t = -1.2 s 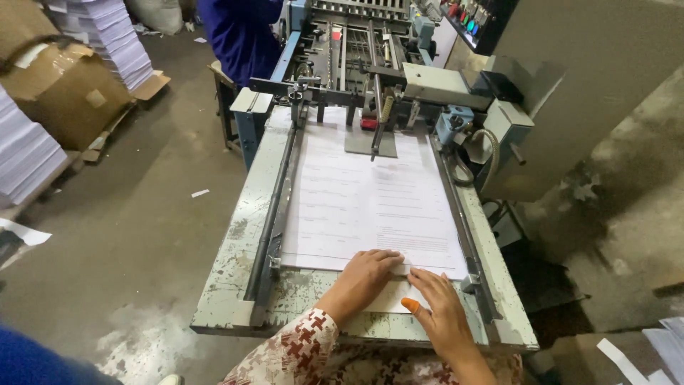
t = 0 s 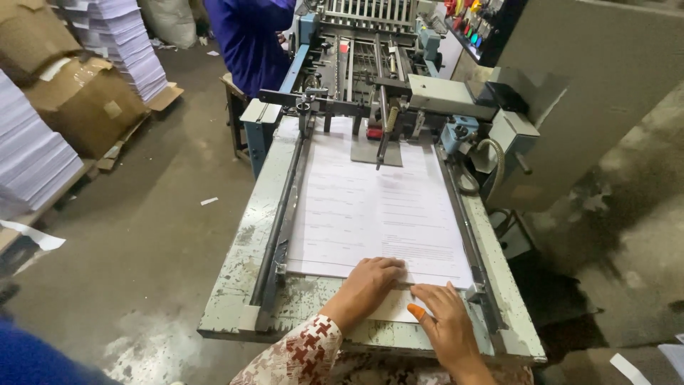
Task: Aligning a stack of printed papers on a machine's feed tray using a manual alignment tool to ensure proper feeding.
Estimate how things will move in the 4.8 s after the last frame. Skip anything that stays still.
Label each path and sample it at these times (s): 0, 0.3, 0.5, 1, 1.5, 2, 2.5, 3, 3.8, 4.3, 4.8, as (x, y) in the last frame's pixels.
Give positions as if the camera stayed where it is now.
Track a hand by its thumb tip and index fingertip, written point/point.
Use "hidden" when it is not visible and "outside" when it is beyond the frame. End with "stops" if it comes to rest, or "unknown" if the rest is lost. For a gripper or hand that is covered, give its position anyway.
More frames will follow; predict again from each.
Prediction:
left hand: (400, 283)/(406, 275) (400, 284)/(405, 276) (401, 284)/(404, 279) (394, 283)/(407, 275) (308, 291)/(360, 266) (311, 282)/(359, 267) (377, 275)/(388, 269) (392, 278)/(407, 267) stops

